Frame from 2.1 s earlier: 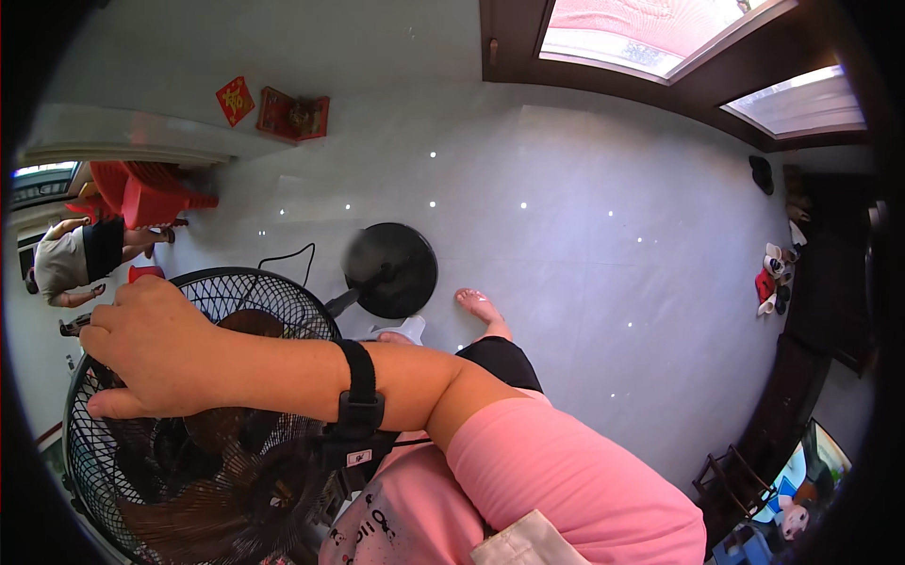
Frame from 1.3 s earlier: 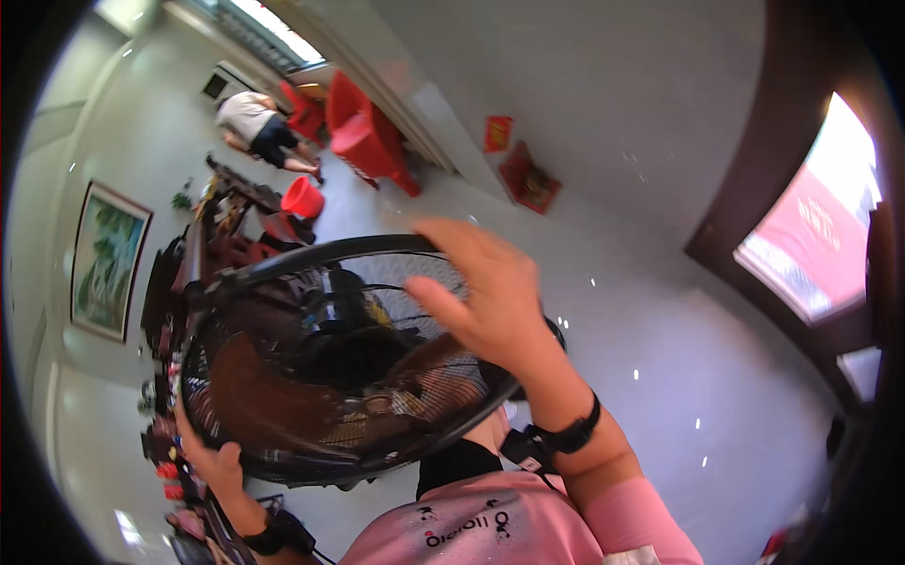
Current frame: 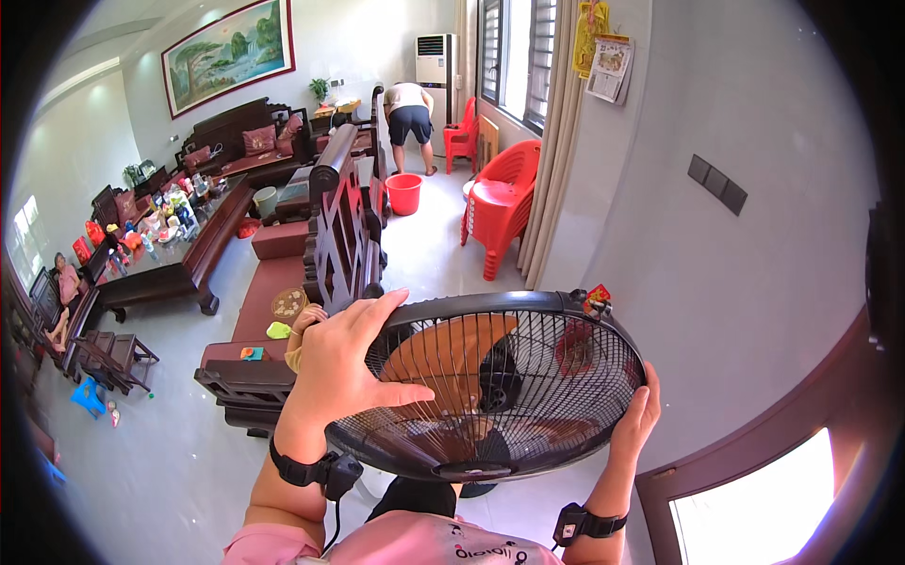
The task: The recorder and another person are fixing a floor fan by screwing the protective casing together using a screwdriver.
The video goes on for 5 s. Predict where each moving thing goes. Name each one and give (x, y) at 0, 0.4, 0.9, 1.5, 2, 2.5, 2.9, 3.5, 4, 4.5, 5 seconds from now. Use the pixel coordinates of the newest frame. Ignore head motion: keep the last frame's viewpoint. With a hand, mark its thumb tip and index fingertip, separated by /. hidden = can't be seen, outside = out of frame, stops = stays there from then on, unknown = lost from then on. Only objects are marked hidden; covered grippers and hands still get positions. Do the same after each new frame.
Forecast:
black wire fan casing: (478, 384) (477, 384) (477, 385) (478, 386) (487, 380) (487, 381) (482, 385) (486, 386) (499, 381) (510, 388) (505, 386)
left hand: (433, 391)/(401, 294) (435, 388)/(401, 290) (437, 390)/(403, 291) (446, 394)/(408, 289) (453, 378)/(413, 276) (459, 385)/(413, 287) (454, 394)/(417, 288) (438, 387)/(409, 291) (417, 383)/(389, 291) stops
right hand: (644, 384)/(640, 360) (646, 380)/(643, 359) (651, 382)/(648, 360) (661, 381)/(655, 357) (685, 368)/(682, 347) (686, 367)/(676, 347) (672, 376)/(666, 353) (647, 375)/(645, 352) (619, 377)/(628, 344) (607, 356)/(607, 316) (598, 324)/(591, 305)

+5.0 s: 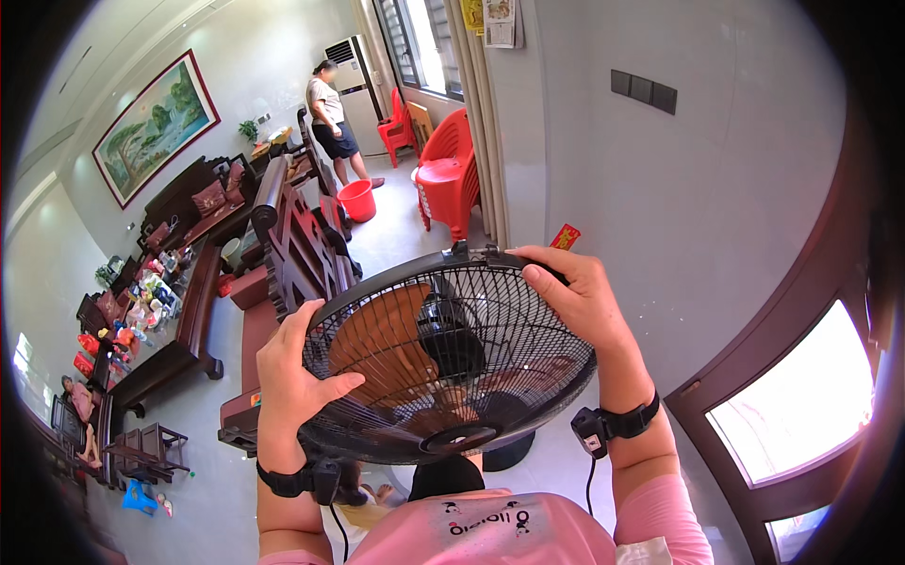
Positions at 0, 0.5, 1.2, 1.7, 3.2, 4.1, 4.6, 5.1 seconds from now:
black wire fan casing: (447, 356) (445, 356) (465, 354) (479, 353) (496, 347) (490, 340) (470, 350) (464, 343)
left hand: (370, 379)/(317, 302) (378, 378)/(329, 291) (444, 349)/(422, 251) (439, 357)/(414, 254) (428, 366)/(403, 253) (429, 355)/(413, 250) (443, 347)/(434, 249) (456, 341)/(442, 243)
right hand: (522, 270)/(514, 252) (523, 268)/(517, 253) (522, 272)/(506, 244) (506, 285)/(492, 250) (504, 292)/(488, 260) (482, 289)/(484, 260) (487, 264)/(471, 258) (495, 250)/(484, 248)

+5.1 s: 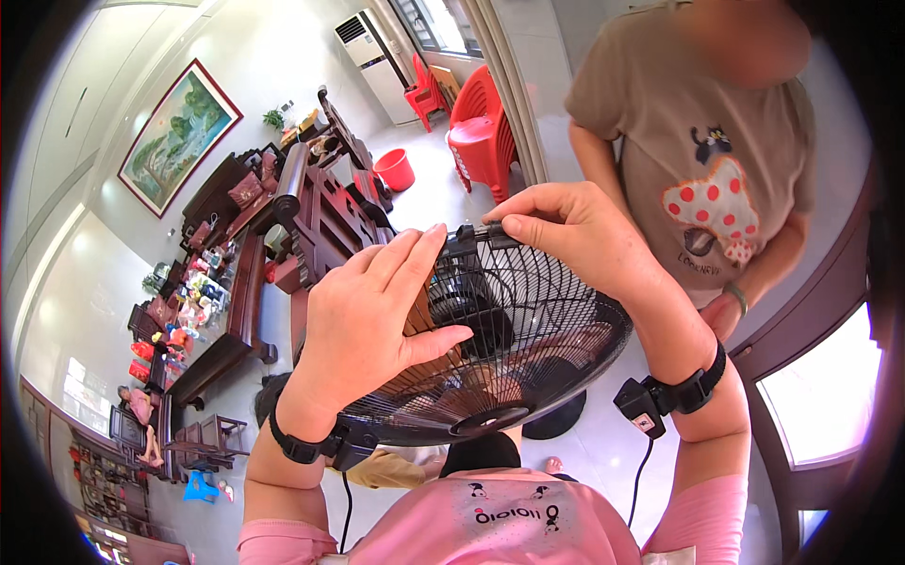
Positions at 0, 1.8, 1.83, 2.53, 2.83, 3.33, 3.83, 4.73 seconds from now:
black wire fan casing: (474, 332) (454, 318) (453, 318) (430, 342) (424, 365) (417, 368) (431, 369) (421, 372)
left hand: (466, 329)/(438, 225) (464, 299)/(446, 194) (465, 299)/(445, 192) (456, 323)/(445, 221) (456, 330)/(445, 237) (454, 330)/(432, 232) stops
right hand: (503, 224)/(495, 222) (504, 194)/(492, 186) (504, 193)/(491, 185) (491, 207)/(483, 206) (499, 271)/(502, 251) (465, 301)/(474, 262) (479, 313)/(459, 288) (468, 316)/(432, 301)

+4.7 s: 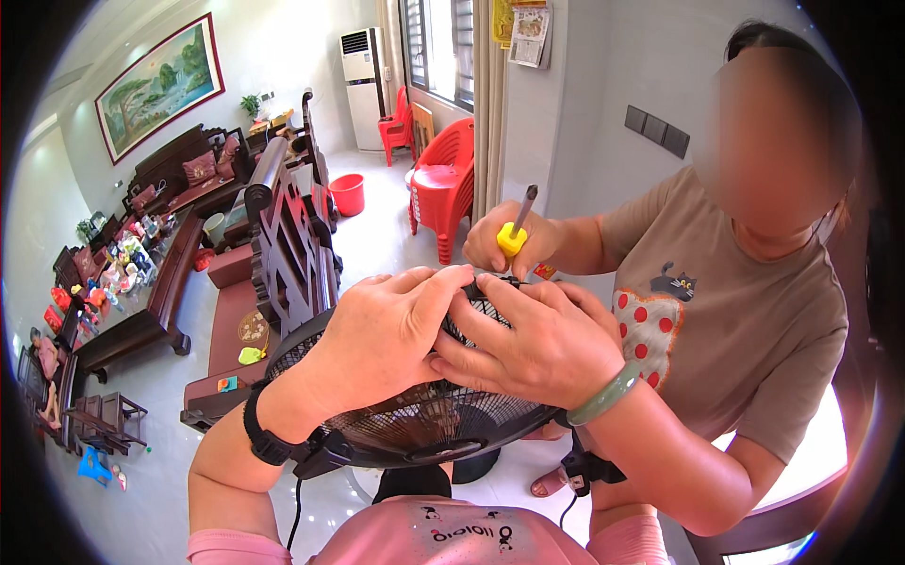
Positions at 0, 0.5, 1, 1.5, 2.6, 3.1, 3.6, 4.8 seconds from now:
black wire fan casing: (424, 384) (437, 382) (440, 379) (444, 382) (445, 361) stops
left hand: (455, 353)/(468, 270) (437, 352)/(458, 274) (435, 350)/(453, 270) (430, 342)/(447, 273) (420, 331)/(441, 265) (420, 335)/(440, 269) (417, 338)/(442, 269) (422, 339)/(450, 270)
right hand: (472, 341)/(453, 322) (482, 323)/(446, 320) (491, 315)/(446, 315) (431, 355)/(434, 322) (417, 337)/(416, 306) (419, 344)/(416, 312) (417, 348)/(419, 316) (461, 326)/(438, 319)

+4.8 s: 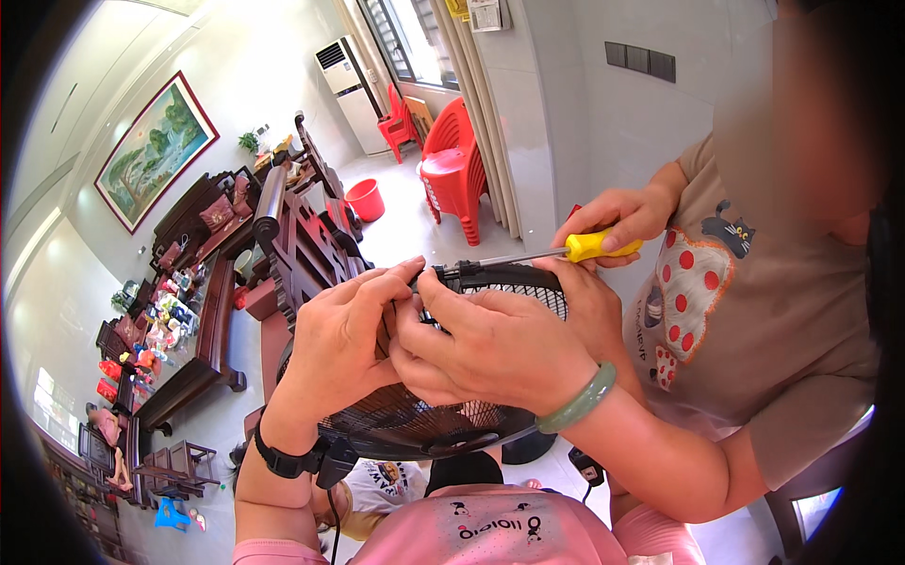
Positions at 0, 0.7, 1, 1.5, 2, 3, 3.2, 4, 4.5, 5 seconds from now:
black wire fan casing: (441, 367) (434, 359) (429, 354) (409, 361) (402, 361) (408, 367) (389, 373) (421, 356) stops
left hand: (415, 339)/(418, 261) (405, 341)/(407, 254) (423, 351)/(403, 253) (412, 349)/(375, 273) (411, 349)/(377, 277) (426, 347)/(398, 272) (412, 347)/(384, 278) (423, 347)/(392, 270) stops
right hand: (453, 317)/(422, 316) (435, 344)/(408, 309) (500, 290)/(479, 245) (500, 279)/(487, 217) (479, 303)/(491, 221) (491, 300)/(485, 238) (385, 342)/(376, 299) (519, 301)/(535, 272) (518, 301)/(536, 257) (503, 323)/(540, 257)

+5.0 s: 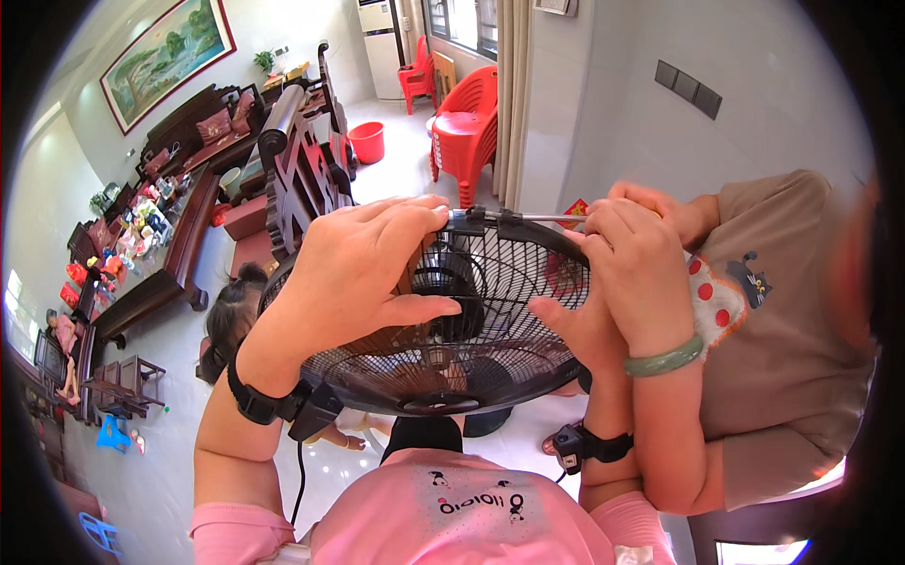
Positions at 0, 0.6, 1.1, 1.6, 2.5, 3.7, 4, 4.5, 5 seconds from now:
black wire fan casing: (436, 315) (434, 322) (440, 322) (445, 321) (457, 313) (447, 329) (453, 318) (459, 298) (455, 292)
left hand: (439, 303)/(432, 214) (451, 306)/(452, 219) (461, 309)/(455, 226) (454, 305)/(455, 227) (444, 305)/(445, 231) (446, 323)/(443, 247) (452, 321)/(454, 233) (455, 298)/(463, 217) (461, 292)/(459, 213)
right hand: (521, 297)/(569, 242) (514, 302)/(521, 268) (492, 310)/(481, 273) (488, 311)/(480, 277) (473, 312)/(472, 280) (529, 321)/(572, 272) (537, 309)/(580, 258) (545, 286)/(576, 237) (540, 290)/(567, 231)

